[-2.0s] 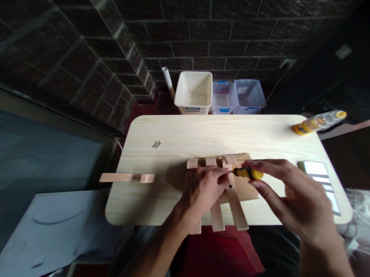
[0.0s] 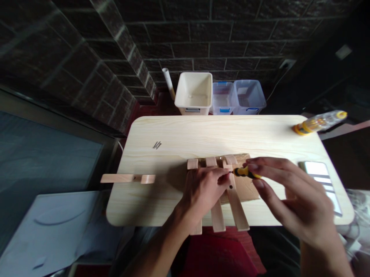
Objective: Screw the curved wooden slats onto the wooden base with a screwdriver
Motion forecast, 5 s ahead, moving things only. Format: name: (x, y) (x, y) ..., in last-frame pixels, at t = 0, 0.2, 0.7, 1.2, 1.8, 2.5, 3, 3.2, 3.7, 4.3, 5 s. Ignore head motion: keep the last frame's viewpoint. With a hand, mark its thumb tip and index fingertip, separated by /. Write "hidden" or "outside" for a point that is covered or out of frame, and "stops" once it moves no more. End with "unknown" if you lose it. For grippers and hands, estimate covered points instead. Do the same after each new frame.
left hand: (226, 175)/(231, 174) (226, 175)/(231, 174) (225, 175)/(232, 173) (225, 176)/(231, 174) (225, 176)/(232, 173) (226, 176)/(232, 173) (225, 175)/(232, 172) (226, 175)/(232, 174) (227, 176)/(232, 174) (233, 180)/(232, 170) (234, 181)/(231, 170)
right hand: (256, 185)/(249, 169) (258, 185)/(250, 167) (257, 184)/(251, 168) (255, 183)/(253, 168) (256, 180)/(253, 162) (253, 180)/(254, 164) (257, 185)/(251, 169) (257, 184)/(252, 170) (256, 183)/(253, 168) stops

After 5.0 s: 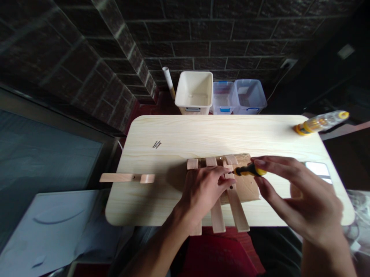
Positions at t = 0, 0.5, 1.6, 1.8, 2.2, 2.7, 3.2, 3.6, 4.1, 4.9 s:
left hand: (234, 181)/(232, 170) (229, 177)/(232, 171) (226, 176)/(232, 173) stops
right hand: (258, 183)/(257, 167) (258, 183)/(259, 166) (252, 184)/(252, 172) (252, 184)/(250, 171) (256, 185)/(252, 170) (254, 185)/(254, 173) (254, 188)/(257, 174) (255, 188)/(258, 174) (253, 186)/(258, 176) (255, 190)/(258, 176)

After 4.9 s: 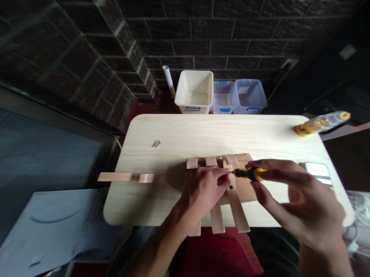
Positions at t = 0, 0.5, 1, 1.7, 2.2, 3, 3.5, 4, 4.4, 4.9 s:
right hand: (256, 190)/(259, 177) (253, 187)/(258, 177) (248, 186)/(257, 178) (251, 192)/(252, 178) (248, 190)/(250, 177) (249, 188)/(251, 174) (249, 187)/(250, 173) (247, 187)/(253, 178) (250, 191)/(252, 175) (252, 188)/(255, 173)

